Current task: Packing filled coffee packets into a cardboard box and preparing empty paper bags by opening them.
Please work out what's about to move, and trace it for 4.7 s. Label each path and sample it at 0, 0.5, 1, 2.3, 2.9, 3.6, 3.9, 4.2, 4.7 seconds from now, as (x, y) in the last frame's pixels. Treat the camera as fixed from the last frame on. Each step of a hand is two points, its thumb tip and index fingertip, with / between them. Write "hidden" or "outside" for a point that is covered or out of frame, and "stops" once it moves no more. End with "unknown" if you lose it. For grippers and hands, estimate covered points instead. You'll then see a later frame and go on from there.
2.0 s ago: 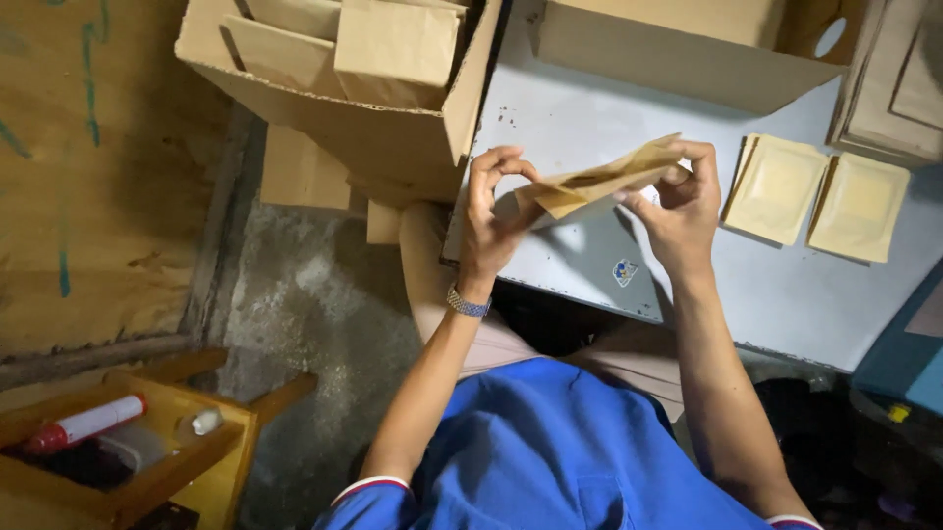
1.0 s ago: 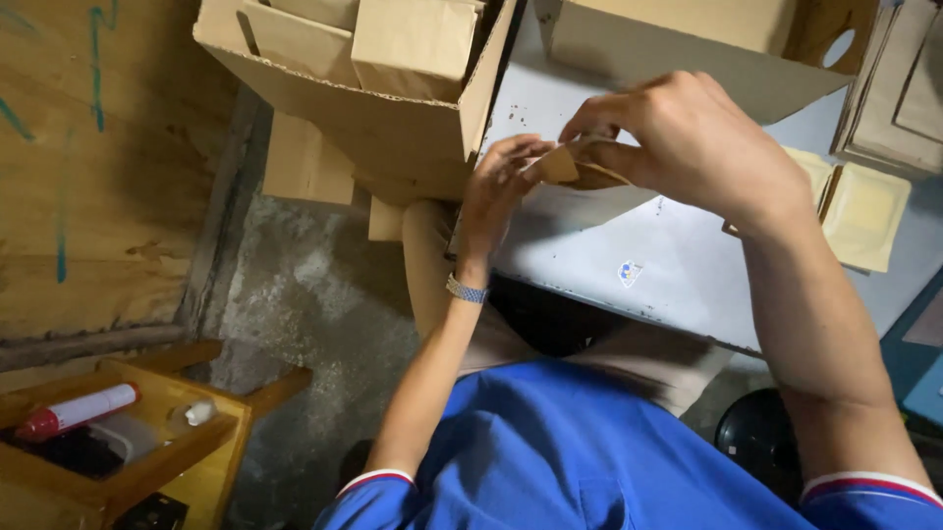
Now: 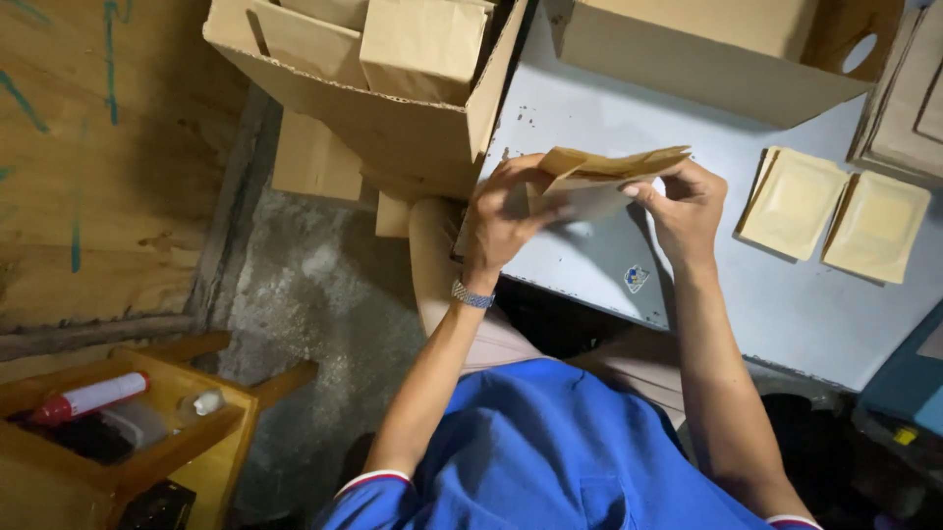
brown paper bag: (607, 180) (603, 185) (624, 178) (606, 195) (615, 205) (618, 211) (618, 210) (604, 159) (384, 9)
brown paper bag: (423, 49) (423, 49) (423, 49) (423, 49) (423, 49) (428, 47) (423, 80) (421, 65) hidden
left hand: (562, 204)/(543, 171) (564, 174)/(562, 155) (575, 180)/(579, 152) (584, 187)/(569, 148) (636, 266)/(636, 237) (398, 75)/(421, 32) (404, 77)/(412, 60) (384, 43)/(387, 29) (341, 38)/(347, 20)
right hand: (615, 188)/(634, 174) (623, 189)/(644, 169) (630, 187)/(646, 162) (638, 196)/(650, 200) (627, 216)/(639, 188) (641, 223)/(645, 197) (644, 209)/(646, 195) (646, 133)/(654, 138) outside

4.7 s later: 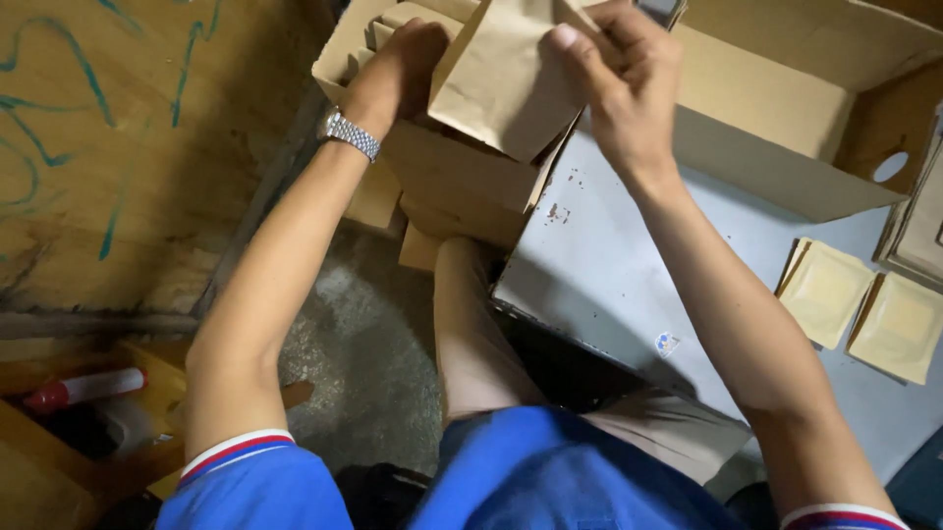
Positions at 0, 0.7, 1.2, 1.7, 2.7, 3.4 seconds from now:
brown paper bag: (504, 77) (502, 96) (466, 133) (467, 130) (486, 135) (486, 135)
brown paper bag: hidden hidden (496, 86) (496, 89) (508, 104) (508, 104)
left hand: (430, 87)/(439, 74) (420, 49)/(481, 28) (493, 66)/(487, 60) (489, 69)/(486, 68) (415, 82)/(444, 69) (454, 40)/(476, 30)
right hand: (562, 28)/(567, 34) (543, 64)/(534, 52) (500, 142)/(490, 138) (488, 143)/(486, 139) (552, 91)/(552, 100) (583, 35)/(567, 20)

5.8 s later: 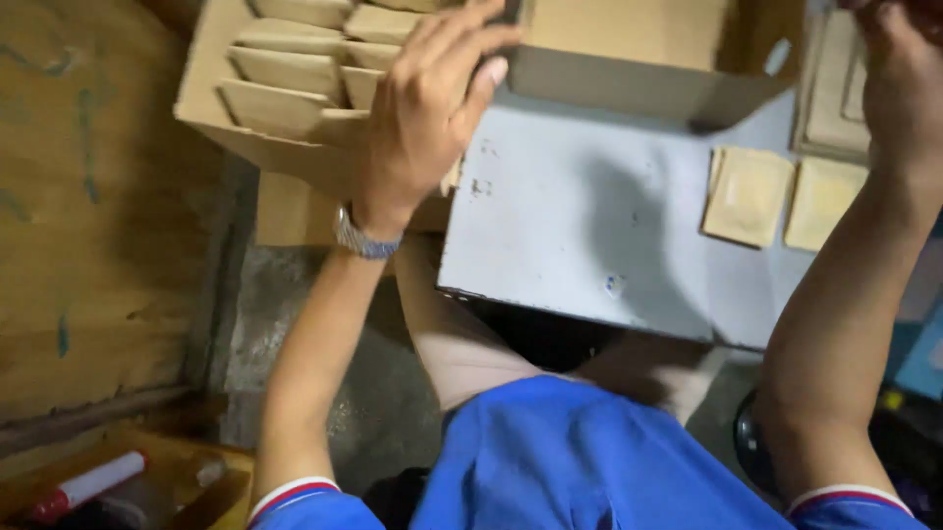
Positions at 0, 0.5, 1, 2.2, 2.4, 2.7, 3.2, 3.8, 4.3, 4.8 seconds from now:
stack of tan coffee packets: (825, 203) (825, 203) (825, 203) (825, 203) (824, 181) (822, 182) (840, 172) (746, 171) (733, 160) (715, 174)
left hand: (502, 60)/(514, 31) (587, 218)/(590, 202) (571, 234)/(577, 216) (558, 232)/(552, 201) (559, 229)/(553, 200) (557, 228)/(551, 199) (555, 225)/(549, 196) (552, 224)/(546, 195) (549, 225)/(543, 196) (538, 214)/(538, 201)
right hand: outside/(852, 13) (861, 83)/(887, 96) (882, 86)/(884, 84) (829, 201)/(841, 185) (845, 178)/(905, 171) (795, 183)/(879, 178) (842, 163)/(876, 152) (745, 171)/(800, 158) (732, 160)/(760, 138) (711, 175)/(752, 156)

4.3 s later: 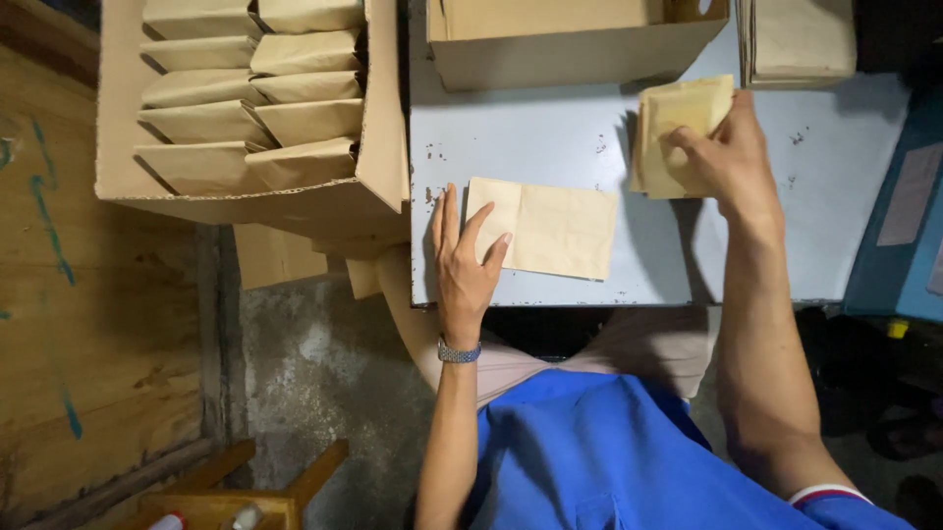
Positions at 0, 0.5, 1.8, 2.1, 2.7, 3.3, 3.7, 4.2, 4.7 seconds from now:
brown paper bag: (542, 228) (542, 231) (467, 234) (467, 234) (467, 234) (467, 234) (467, 234) (516, 242) (496, 258)
stack of tan coffee packets: (687, 130) (670, 149) (526, 211) (522, 225) (518, 225) (511, 221) (528, 214) (596, 129) (587, 136)
left hand: (504, 234)/(492, 206) (485, 227)/(484, 213) (483, 183)/(510, 174) (483, 197)/(507, 188) (467, 202)/(493, 185) (475, 219)/(465, 191) (497, 193)/(480, 186) (564, 318)/(544, 233) (515, 276)/(526, 256)
right hand: (676, 136)/(703, 107) (658, 154)/(698, 127) (576, 244)/(561, 173) (543, 247)/(547, 218) (543, 241)/(541, 232) (538, 239)/(533, 231) (540, 229)/(565, 172) (606, 128)/(637, 92) (569, 298)/(553, 241)

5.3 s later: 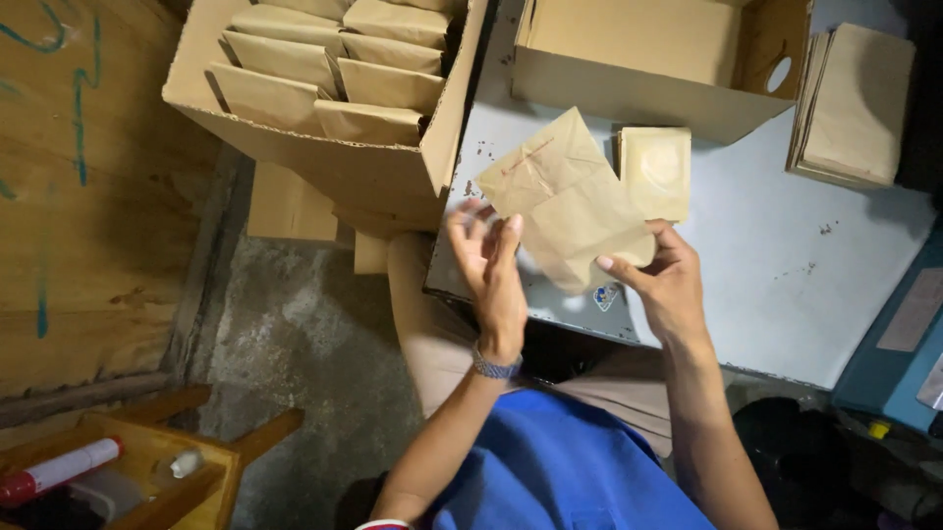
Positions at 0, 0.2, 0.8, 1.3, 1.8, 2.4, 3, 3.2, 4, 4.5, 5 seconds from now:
brown paper bag: (567, 202) (565, 225) (595, 222) (593, 230) (593, 225) (596, 254) (622, 268) (620, 261) (620, 241) (527, 221) (493, 246)
left hand: (517, 217)/(482, 204) (576, 247)/(479, 155) (516, 219)/(499, 195) (531, 237)/(502, 218) (542, 234)/(502, 213) (530, 207)/(530, 173) (547, 256)/(557, 201) (530, 248)/(539, 196) (522, 225)/(508, 181) (505, 215)/(514, 201) (451, 240)/(466, 225)
right hand: (596, 265)/(618, 235) (612, 279)/(617, 233) (669, 225)/(704, 220) (647, 232)/(678, 223) (654, 229)/(666, 234) (656, 291)/(635, 285) (623, 271)/(612, 242) (611, 266)/(602, 238) (596, 265)/(591, 245) (665, 238)/(657, 238) (643, 155)/(702, 152)

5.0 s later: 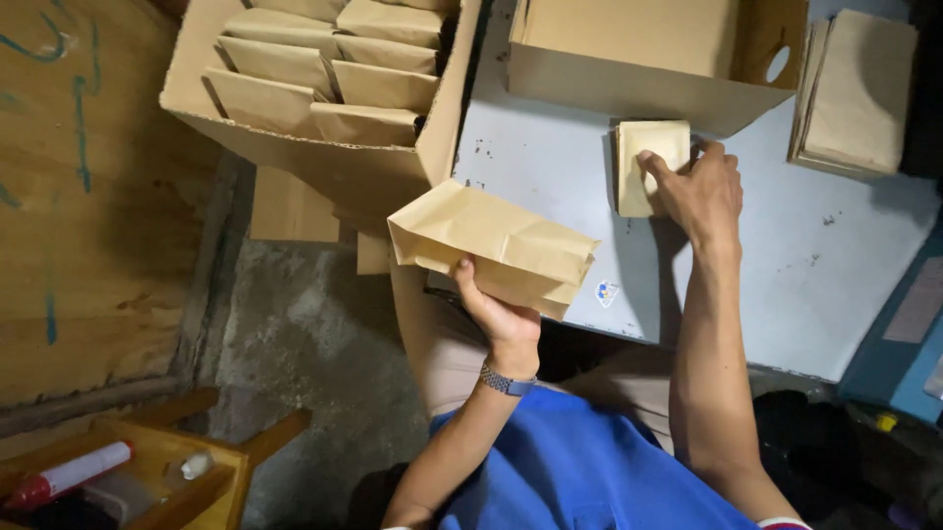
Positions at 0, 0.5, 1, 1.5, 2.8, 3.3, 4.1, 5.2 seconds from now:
brown paper bag: (495, 247) (456, 256) (434, 260) (429, 255) (549, 275) (549, 241) (585, 218) (586, 231)
stack of tan coffee packets: (651, 165) (614, 171) (595, 209) (546, 250) hidden hidden hidden hidden
left hand: (452, 243)/(467, 227) (410, 258)/(434, 235) (381, 264)/(407, 243) (371, 274)/(403, 246) (502, 259)/(553, 243) (507, 260)/(625, 275) (547, 266)/(523, 249) (544, 250)/(511, 236)
right hand: (644, 154)/(704, 150) (609, 181)/(649, 147) (601, 227)/(610, 184) (561, 269)/(573, 236) (608, 341)/(601, 348) (577, 260)/(566, 241) (603, 253)/(625, 210) (620, 233)/(669, 225)

